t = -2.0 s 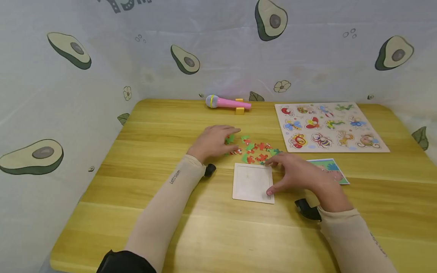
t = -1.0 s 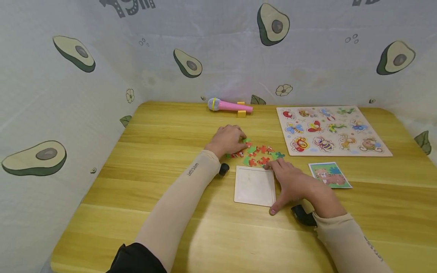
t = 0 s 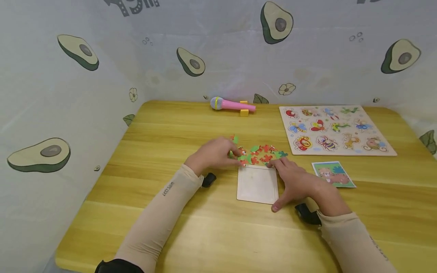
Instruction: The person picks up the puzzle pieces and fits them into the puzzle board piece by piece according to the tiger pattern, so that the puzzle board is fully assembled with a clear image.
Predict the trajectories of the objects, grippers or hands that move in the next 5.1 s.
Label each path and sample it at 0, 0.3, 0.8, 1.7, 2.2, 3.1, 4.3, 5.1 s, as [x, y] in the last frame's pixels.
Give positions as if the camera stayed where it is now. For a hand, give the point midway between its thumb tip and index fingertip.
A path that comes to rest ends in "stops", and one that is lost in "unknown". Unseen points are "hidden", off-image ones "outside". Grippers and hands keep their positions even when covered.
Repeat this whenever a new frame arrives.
green and orange corner puzzle piece: [242, 161] [245, 172] stops
left hand: [250, 163] [253, 174] [254, 175] [254, 174] [251, 159] [242, 139] [241, 139] [240, 145]

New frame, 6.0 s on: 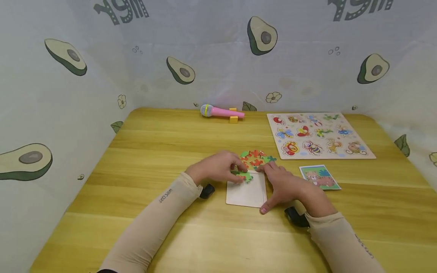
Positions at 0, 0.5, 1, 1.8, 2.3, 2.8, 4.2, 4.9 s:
left hand: [253, 179] [255, 179] [253, 179] [253, 179] [251, 175] [236, 159] stops

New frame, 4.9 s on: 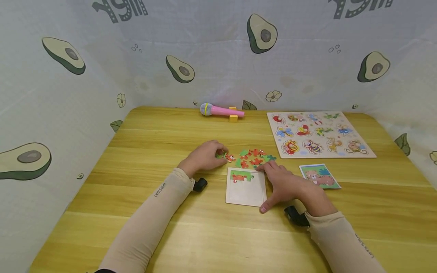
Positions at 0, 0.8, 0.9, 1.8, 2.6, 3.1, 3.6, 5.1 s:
orange tiger face puzzle piece: [229, 158] [231, 163] [231, 167] [234, 177] [236, 178] stops
left hand: [236, 158] [237, 167] [237, 170] [238, 181] [241, 182] [242, 181] [246, 181] [242, 183]

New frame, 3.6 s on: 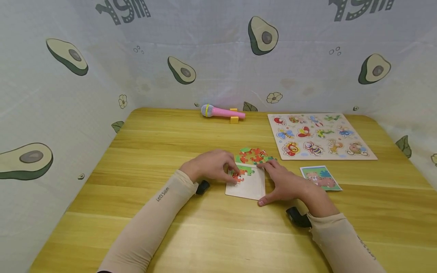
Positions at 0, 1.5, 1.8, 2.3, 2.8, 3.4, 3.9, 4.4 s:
left hand: [246, 182] [242, 183] [245, 182] [244, 183] [243, 181] [236, 173] [231, 161] [229, 160]

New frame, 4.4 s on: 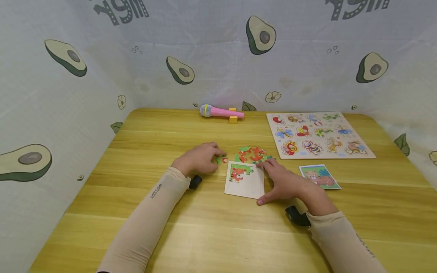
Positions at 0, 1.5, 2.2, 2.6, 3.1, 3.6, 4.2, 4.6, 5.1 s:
green puzzle piece with tiger paw: [221, 160] [230, 179] [233, 184] [234, 185] stops
left hand: [229, 160] [236, 181] [242, 186] [242, 187] [242, 187] [242, 186] [241, 183] [243, 177] [241, 178]
right hand: [264, 184] [264, 183] [264, 183] [264, 183] [264, 183] [263, 183] [264, 183] [267, 179] [273, 167]

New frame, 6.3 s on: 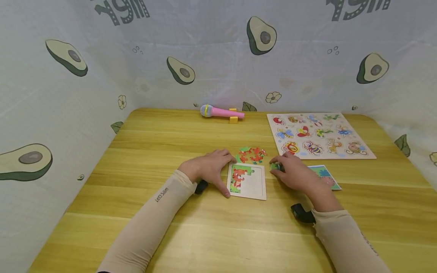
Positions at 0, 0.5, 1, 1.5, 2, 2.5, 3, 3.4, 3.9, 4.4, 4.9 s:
green and blue puzzle piece: [276, 166] [273, 167] [272, 168] [261, 171] [260, 173] stops
right hand: [279, 169] [281, 166] [280, 165] [270, 169] [268, 171] [266, 175] [265, 176] [266, 177] [267, 178] [268, 175] [273, 162]

